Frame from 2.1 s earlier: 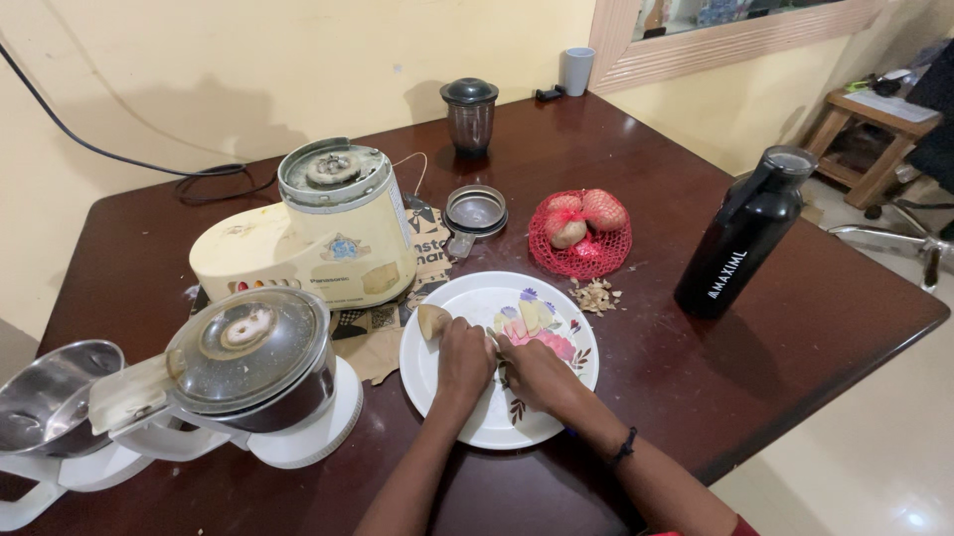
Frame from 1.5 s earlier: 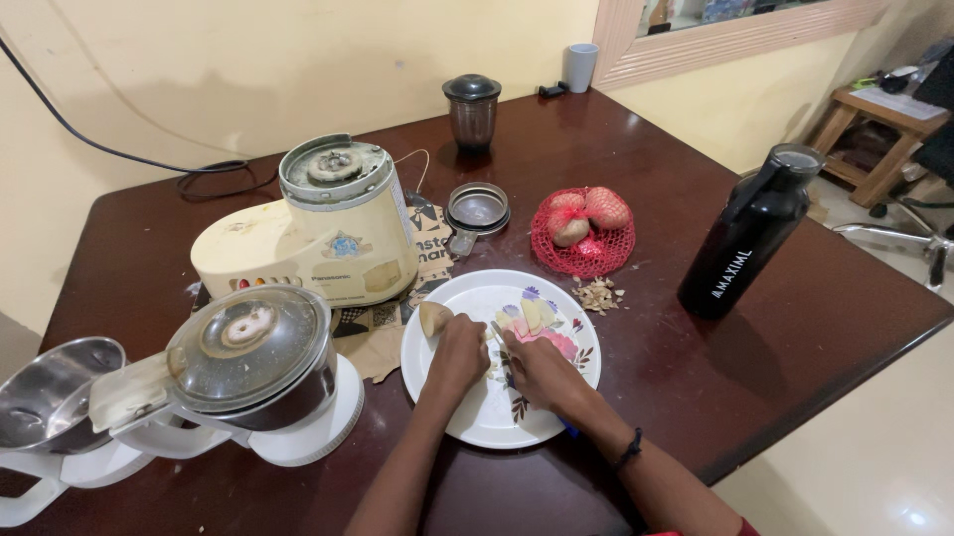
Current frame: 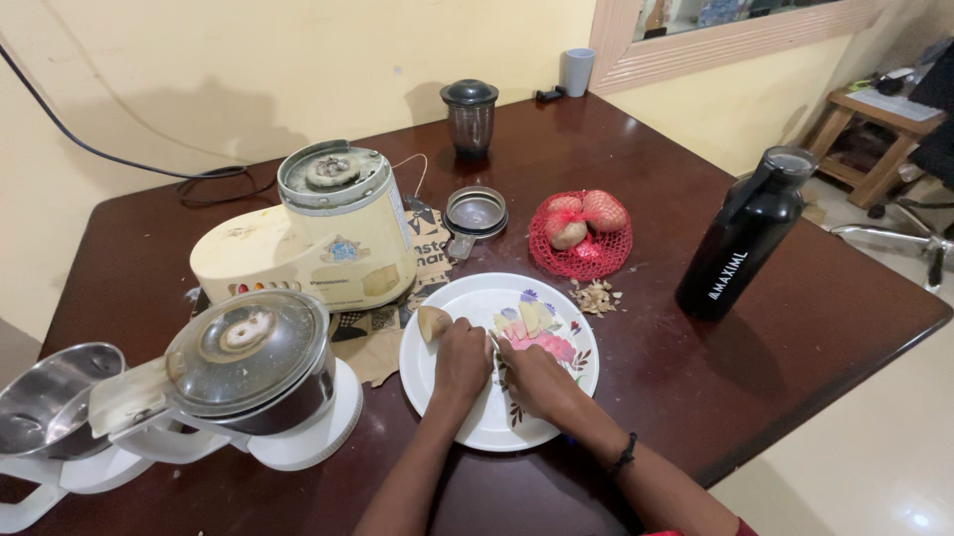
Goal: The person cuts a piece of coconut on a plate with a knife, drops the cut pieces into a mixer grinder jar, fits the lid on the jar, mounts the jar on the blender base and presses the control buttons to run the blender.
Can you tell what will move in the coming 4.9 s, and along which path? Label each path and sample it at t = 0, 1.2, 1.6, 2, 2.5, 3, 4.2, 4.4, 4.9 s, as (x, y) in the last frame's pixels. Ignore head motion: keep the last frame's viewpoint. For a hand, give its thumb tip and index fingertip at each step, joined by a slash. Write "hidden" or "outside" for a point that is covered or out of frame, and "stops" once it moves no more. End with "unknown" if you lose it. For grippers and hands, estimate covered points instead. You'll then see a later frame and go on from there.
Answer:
small knife with blue handle: (496, 348) (495, 347) (496, 346) (498, 345) (498, 348) (498, 354) (505, 331) (505, 327) (520, 331)
left hand: (488, 337)/(481, 343) (484, 338)/(481, 342) (486, 339)/(482, 341) (486, 340)/(482, 340) (489, 338)/(486, 338) (490, 341)/(486, 341) (469, 341)/(485, 307) (473, 343)/(486, 302) (498, 346)/(508, 307)
right hand: (512, 373)/(502, 340) (511, 369)/(500, 336) (512, 370)/(501, 333) (516, 369)/(503, 336) (516, 373)/(503, 338) (514, 378)/(503, 345) (521, 354)/(505, 331) (512, 336)/(502, 321) (536, 344)/(514, 331)

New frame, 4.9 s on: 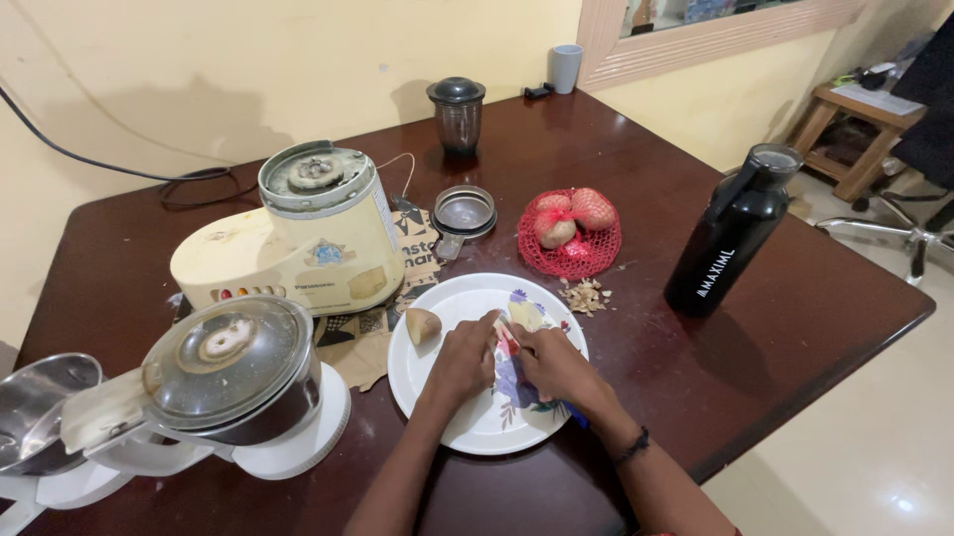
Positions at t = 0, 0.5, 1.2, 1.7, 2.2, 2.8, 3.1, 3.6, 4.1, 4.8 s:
left hand: (486, 348)/(496, 309) (489, 357)/(502, 327) (498, 352)/(495, 347) (490, 357)/(482, 350) (486, 342)/(481, 337) stops

